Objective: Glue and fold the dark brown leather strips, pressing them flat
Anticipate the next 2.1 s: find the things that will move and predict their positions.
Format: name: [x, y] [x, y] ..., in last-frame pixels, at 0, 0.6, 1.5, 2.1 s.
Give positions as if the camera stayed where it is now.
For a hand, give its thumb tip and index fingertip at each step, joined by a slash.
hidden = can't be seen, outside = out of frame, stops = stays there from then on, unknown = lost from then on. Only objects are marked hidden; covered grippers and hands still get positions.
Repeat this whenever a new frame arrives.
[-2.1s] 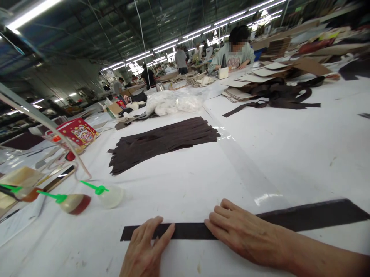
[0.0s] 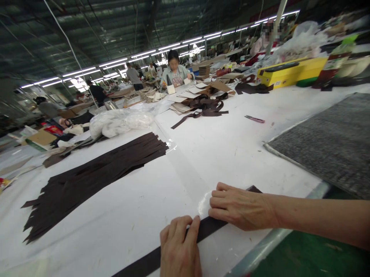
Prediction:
dark brown leather strip: [173, 248] [174, 247] [184, 241] [191, 237]
left hand: [186, 238]/[199, 219] [199, 235]/[213, 213] [214, 231]/[228, 207] [223, 225]/[237, 204]
right hand: [220, 213]/[221, 218] [227, 217]/[228, 218] [248, 209]/[248, 209] [261, 201]/[253, 200]

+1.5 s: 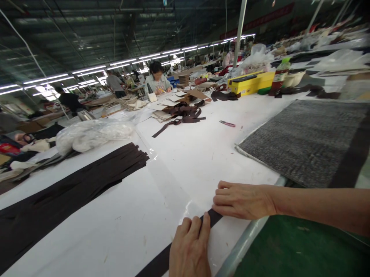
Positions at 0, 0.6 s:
dark brown leather strip: [162, 262] [170, 255]
left hand: [194, 242]/[207, 213] [203, 233]/[214, 209]
right hand: [222, 212]/[224, 213] [233, 202]/[227, 202]

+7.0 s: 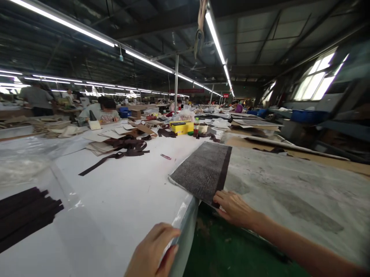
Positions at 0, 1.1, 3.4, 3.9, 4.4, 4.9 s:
dark brown leather strip: [223, 173] [224, 169] hidden [132, 213] outside outside
left hand: [183, 236]/[192, 228] [204, 213]/[213, 198] [196, 207]/[198, 197] outside unknown
right hand: [220, 208]/[217, 206] [220, 191]/[220, 195] [208, 106]/[204, 98] outside/[37, 262] unknown

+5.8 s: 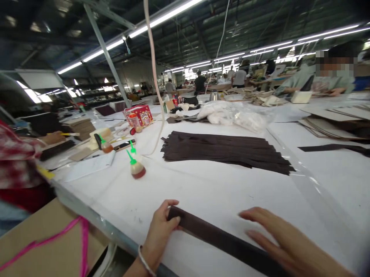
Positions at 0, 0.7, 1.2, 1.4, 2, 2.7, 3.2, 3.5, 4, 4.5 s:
dark brown leather strip: [254, 257] [238, 243] [235, 239] [236, 239] [235, 239] [251, 245] [270, 253] [282, 259] [304, 269] outside
left hand: [183, 217]/[180, 203] [170, 229]/[179, 220] [169, 227]/[176, 218] [168, 227]/[175, 217] [168, 227]/[175, 216] [168, 221]/[176, 221] [172, 221]/[188, 212] [172, 220]/[190, 215] [199, 229]/[214, 226] [182, 223]/[196, 217]
right hand: [251, 230]/[244, 218] [187, 216]/[179, 214] [188, 212]/[178, 211] [189, 213]/[178, 213] [188, 222]/[177, 213] [198, 221]/[184, 214] [202, 228]/[197, 227] [213, 234]/[208, 235] [225, 240]/[220, 241] [252, 255]/[254, 264]

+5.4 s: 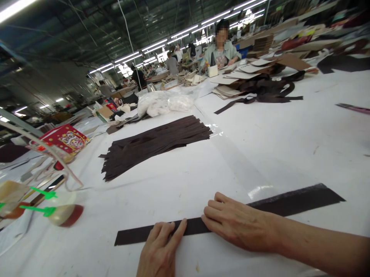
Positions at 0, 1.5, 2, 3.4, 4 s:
dark brown leather strip: [231, 219] [245, 221] [234, 223] [246, 220] [251, 220]
left hand: [169, 240]/[185, 219] [224, 227]/[247, 212] [254, 224]/[272, 212] [279, 223]/[305, 205] [295, 223]/[329, 207]
right hand: [212, 223]/[216, 227] [288, 219]/[283, 221] [301, 215]/[309, 222] [359, 215]/[358, 220] outside

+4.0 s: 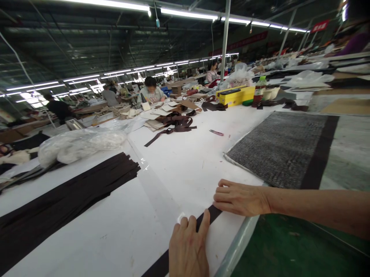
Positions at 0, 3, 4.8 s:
dark brown leather strip: [162, 264] [35, 196] hidden
dark brown leather strip: [321, 152] hidden [341, 151]
left hand: [194, 238]/[207, 210] outside unknown
right hand: [221, 207]/[223, 208] [99, 158]/[105, 157] [310, 194]/[298, 193]

